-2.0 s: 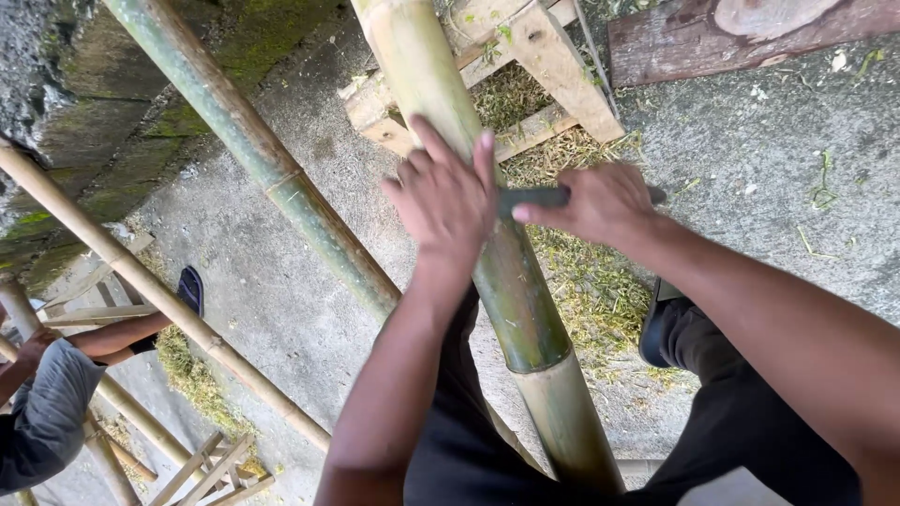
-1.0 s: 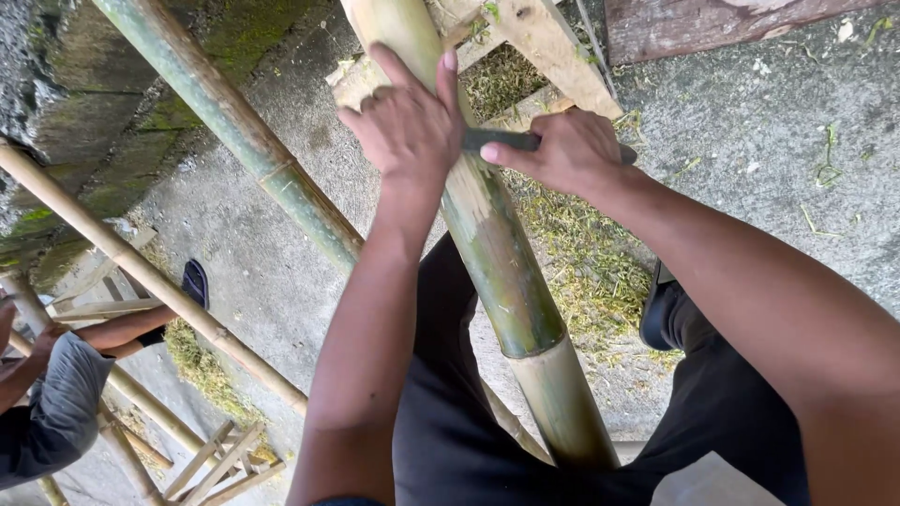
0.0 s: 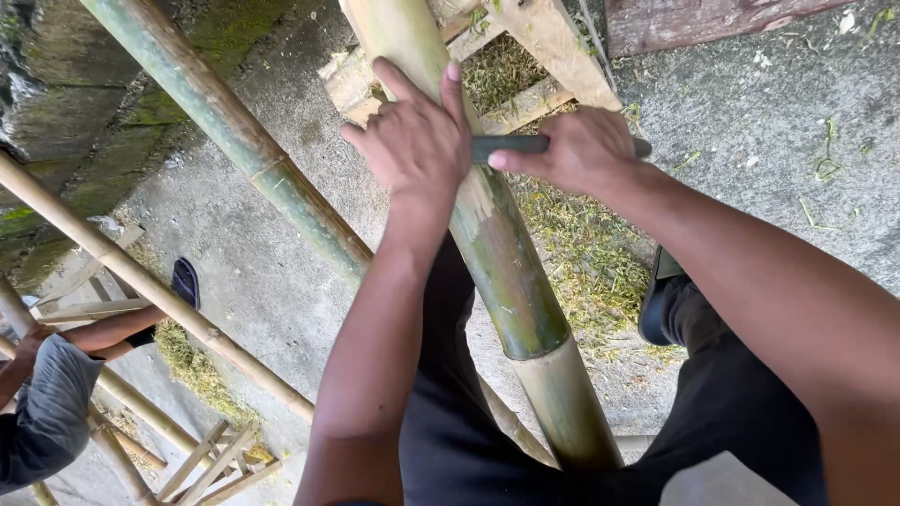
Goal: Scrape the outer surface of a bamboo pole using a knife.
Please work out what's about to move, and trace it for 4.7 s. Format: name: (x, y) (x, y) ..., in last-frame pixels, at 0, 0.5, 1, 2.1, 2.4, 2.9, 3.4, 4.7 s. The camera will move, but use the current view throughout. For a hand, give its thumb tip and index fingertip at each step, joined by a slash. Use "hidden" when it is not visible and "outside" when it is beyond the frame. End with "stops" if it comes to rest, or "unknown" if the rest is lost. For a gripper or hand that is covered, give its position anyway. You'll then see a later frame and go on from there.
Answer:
dark-handled knife: (509, 145) (510, 140) (511, 144) (672, 74) (622, 176) (610, 206) (653, 183) (596, 218)
thick, partly scraped bamboo pole: (440, 112) (440, 112) (440, 112) (440, 112) (440, 112) (440, 112) (472, 149) (474, 99)
left hand: (452, 65)/(370, 56) (451, 69)/(371, 59) (465, 65)/(367, 44) (565, 281)/(516, 248) (528, 261)/(521, 242) (594, 291)/(613, 266) (456, 230)/(452, 204) (435, 203)/(486, 182)
right hand: (496, 171)/(558, 166) (495, 168)/(562, 170) (498, 167)/(556, 176) (663, 101)/(730, 33) (626, 203)/(677, 137) (625, 217)/(654, 189) (655, 176)/(644, 185) (594, 236)/(612, 264)

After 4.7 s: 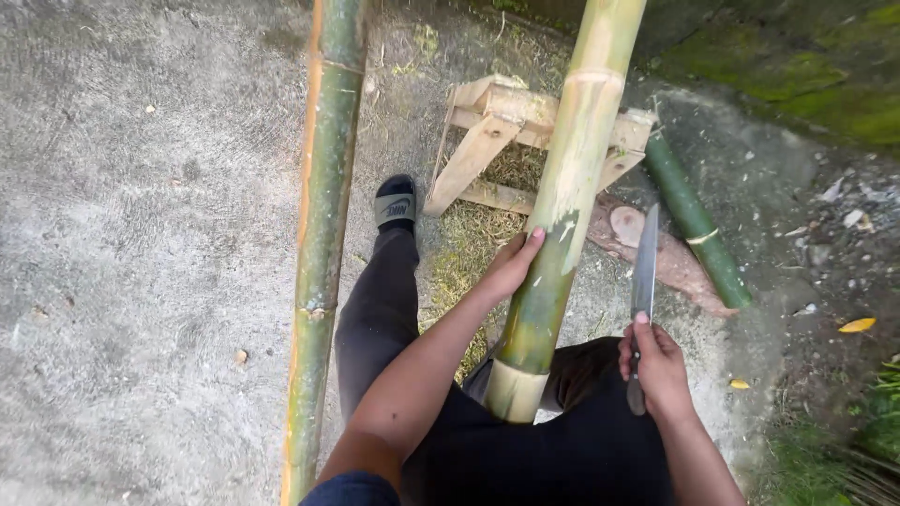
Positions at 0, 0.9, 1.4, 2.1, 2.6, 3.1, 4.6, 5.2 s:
dark-handled knife: (641, 309) (593, 279) (586, 272) (588, 270) (589, 264) (597, 227) (590, 259) (594, 254)
thick, partly scraped bamboo pole: (571, 183) (581, 186) (594, 172) stops
left hand: (539, 229)/(541, 236) (528, 217)/(543, 221) (519, 220)/(531, 225) (517, 209)/(529, 209) (519, 202)/(533, 206) (527, 166)/(532, 181) (527, 199)/(536, 206) (533, 191)/(531, 203)
right hand: (638, 319)/(625, 339) (587, 291)/(610, 290) (570, 281)/(616, 293) (570, 277)/(616, 291) (570, 276)/(617, 286) (579, 236)/(628, 247) (570, 268)/(615, 278) (574, 262)/(621, 274)

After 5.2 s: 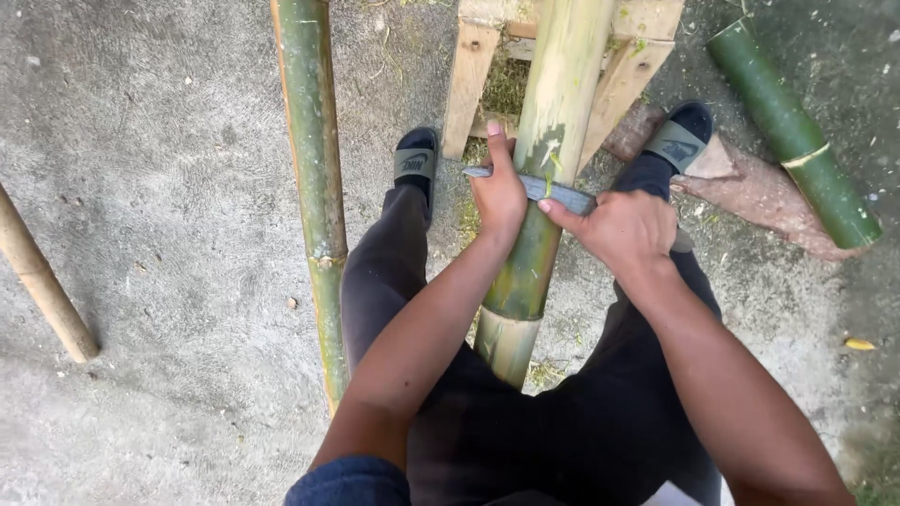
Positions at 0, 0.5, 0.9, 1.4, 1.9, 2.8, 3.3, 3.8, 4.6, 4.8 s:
dark-handled knife: (574, 201) (575, 194) (575, 189) (577, 189) (583, 135) (580, 170) (579, 197) (585, 149) (576, 162) (569, 224)
left hand: (494, 129)/(510, 144) (495, 120)/(508, 136) (494, 114)/(512, 133) (496, 108)/(526, 125) (512, 50)/(534, 115) (512, 91)/(531, 137) (507, 104)/(525, 130) (515, 73)/(529, 134) (497, 103)/(524, 150) (490, 152)/(520, 171)
right hand: (542, 212)/(607, 224) (542, 207)/(603, 218) (542, 201)/(605, 211) (546, 201)/(608, 210) (551, 157)/(615, 180) (551, 183)/(613, 199) (546, 207)/(608, 223) (554, 159)/(616, 182) (548, 178)/(615, 192) (540, 229)/(602, 240)

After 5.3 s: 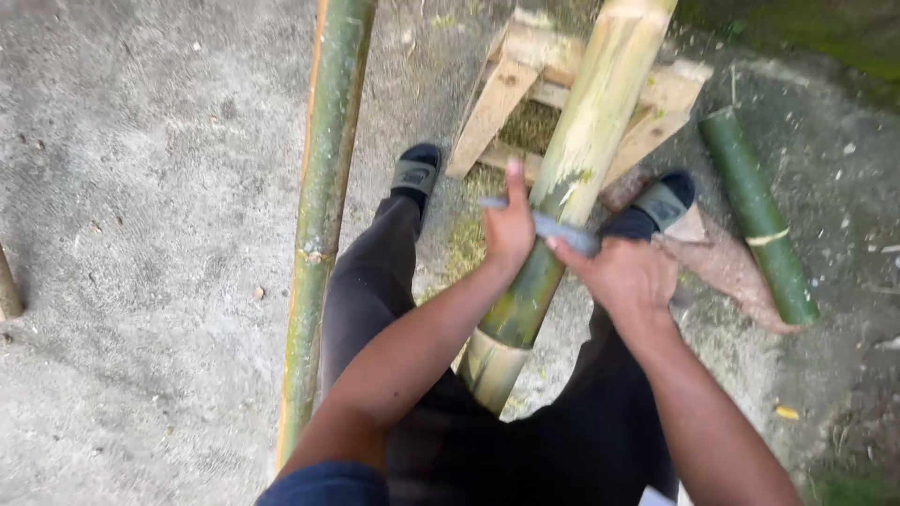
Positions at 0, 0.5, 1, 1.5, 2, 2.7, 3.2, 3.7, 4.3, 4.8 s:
dark-handled knife: (579, 240) (586, 204) (587, 230) (592, 200) (597, 214) (595, 212) (583, 232) (583, 245) (597, 198) (592, 206)
left hand: (516, 165)/(531, 196) (519, 131)/(535, 167) (527, 136)/(539, 162) (526, 127)/(540, 144) (540, 114)/(538, 149) (541, 121)/(545, 160) (522, 156)/(545, 196) (520, 161)/(544, 201) (533, 128)/(552, 178) (536, 134)/(550, 189)
right hand: (550, 252)/(605, 269) (555, 221)/(612, 241) (560, 229)/(615, 258) (561, 218)/(617, 233) (569, 207)/(626, 231) (569, 213)/(624, 232) (556, 239)/(618, 256) (556, 252)/(617, 266) (565, 208)/(626, 224) (566, 214)/(628, 237)

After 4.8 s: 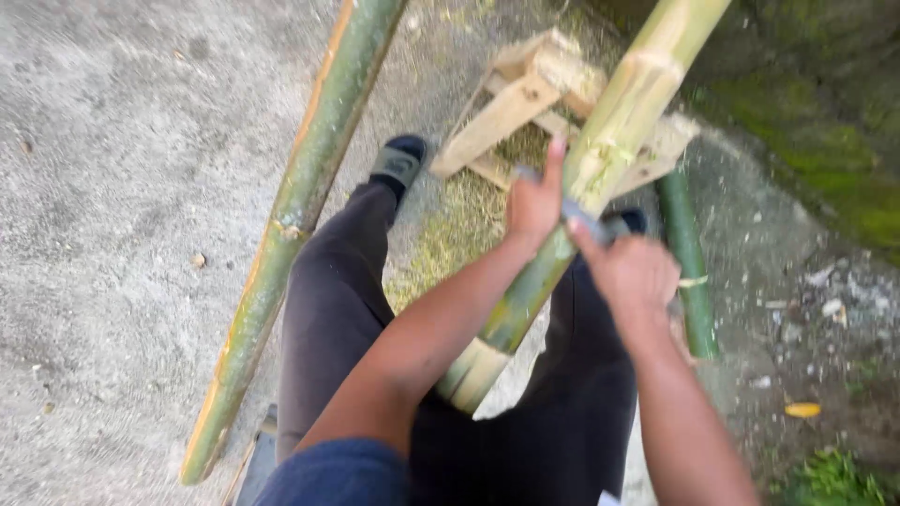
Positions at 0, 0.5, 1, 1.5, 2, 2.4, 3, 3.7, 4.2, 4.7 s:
dark-handled knife: (593, 228) (589, 247) (596, 223) (617, 174) (594, 287) (608, 275) (603, 204) (690, 114) (657, 296) (641, 335)
thick, partly scraped bamboo pole: (595, 169) (595, 169) (595, 169) (595, 169) (595, 169) (595, 169) (595, 169) (595, 169) (595, 169) (571, 184)
left hand: (559, 152)/(552, 206) (552, 162)/(548, 212) (561, 143)/(550, 193) (597, 76)/(580, 128) (603, 218)/(591, 142) (596, 268)/(597, 257) (588, 132)/(563, 175) (627, 103)/(581, 136) (581, 272)/(584, 273) (564, 286)/(535, 293)
right hand: (572, 231)/(617, 262) (564, 250)/(608, 278) (570, 223)/(615, 255) (601, 174)/(633, 209) (572, 279)/(572, 296) (597, 260)/(592, 278) (584, 208)/(621, 236) (677, 124)/(684, 174) (636, 293)/(625, 315) (640, 328)/(604, 356)

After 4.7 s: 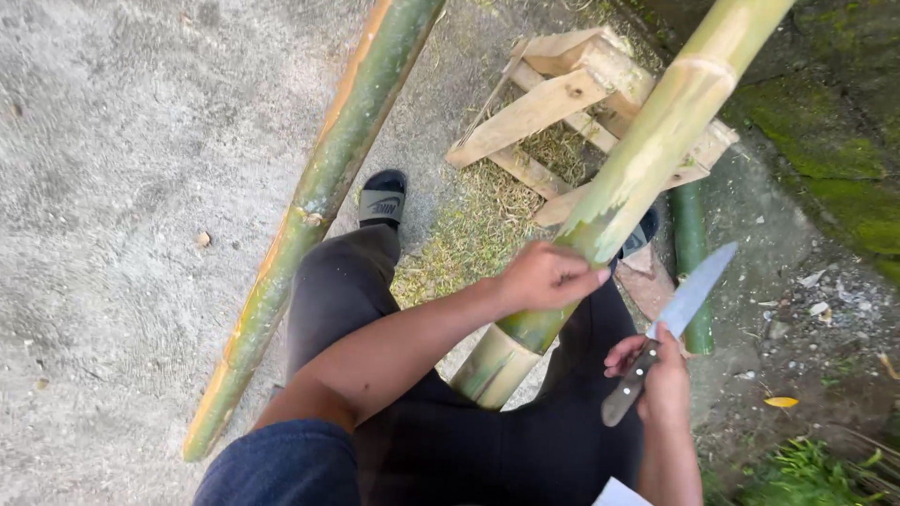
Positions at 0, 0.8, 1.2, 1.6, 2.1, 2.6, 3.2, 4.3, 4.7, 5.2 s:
dark-handled knife: (664, 335) (612, 283) (624, 246) (596, 264) (606, 265) (594, 267) (593, 266) (614, 239) (612, 247) (596, 270)
left hand: (601, 281)/(566, 284) (553, 201)/(570, 220) (588, 169)/(586, 213) (561, 183)/(567, 216) (567, 183)/(575, 215) (551, 186)/(563, 212) (558, 192)/(571, 213) (581, 164)/(586, 201) (588, 166)/(580, 212) (577, 189)/(577, 199)
right hand: (663, 327)/(623, 351) (594, 282)/(642, 311) (600, 245)/(647, 277) (573, 261)/(618, 279) (582, 262)/(630, 288) (570, 266)/(617, 292) (572, 264)/(619, 296) (590, 238)/(638, 270) (591, 247)/(634, 277) (573, 268)/(614, 305)

